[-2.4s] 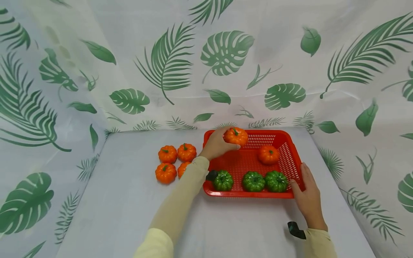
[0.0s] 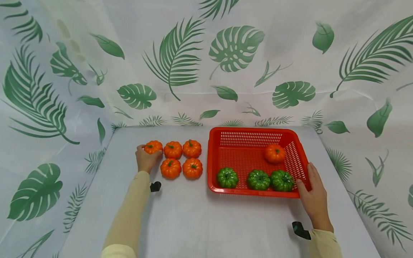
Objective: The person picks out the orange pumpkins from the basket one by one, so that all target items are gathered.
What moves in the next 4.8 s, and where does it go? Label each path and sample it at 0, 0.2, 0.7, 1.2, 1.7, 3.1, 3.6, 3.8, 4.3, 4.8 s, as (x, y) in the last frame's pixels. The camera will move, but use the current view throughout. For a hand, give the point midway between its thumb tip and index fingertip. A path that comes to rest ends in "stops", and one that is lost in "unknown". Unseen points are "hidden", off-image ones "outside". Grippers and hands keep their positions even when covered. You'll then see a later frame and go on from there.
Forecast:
left hand: (160, 148) (160, 149) (160, 148) (161, 134) (183, 120) (257, 128) (275, 140) (278, 145) (282, 152) (280, 153)

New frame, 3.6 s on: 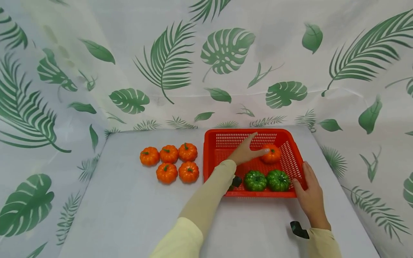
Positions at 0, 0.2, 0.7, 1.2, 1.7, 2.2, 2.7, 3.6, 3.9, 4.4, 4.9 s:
small orange pumpkin: (270, 154) (270, 154) (270, 154) (270, 154) (270, 155) (265, 148) (253, 138) (205, 139) (187, 143) (155, 157) (138, 169)
left hand: (270, 140) (273, 145) (277, 152) (275, 153) (274, 153) (268, 146) (255, 137) (208, 138) (189, 142) (158, 155) (143, 168)

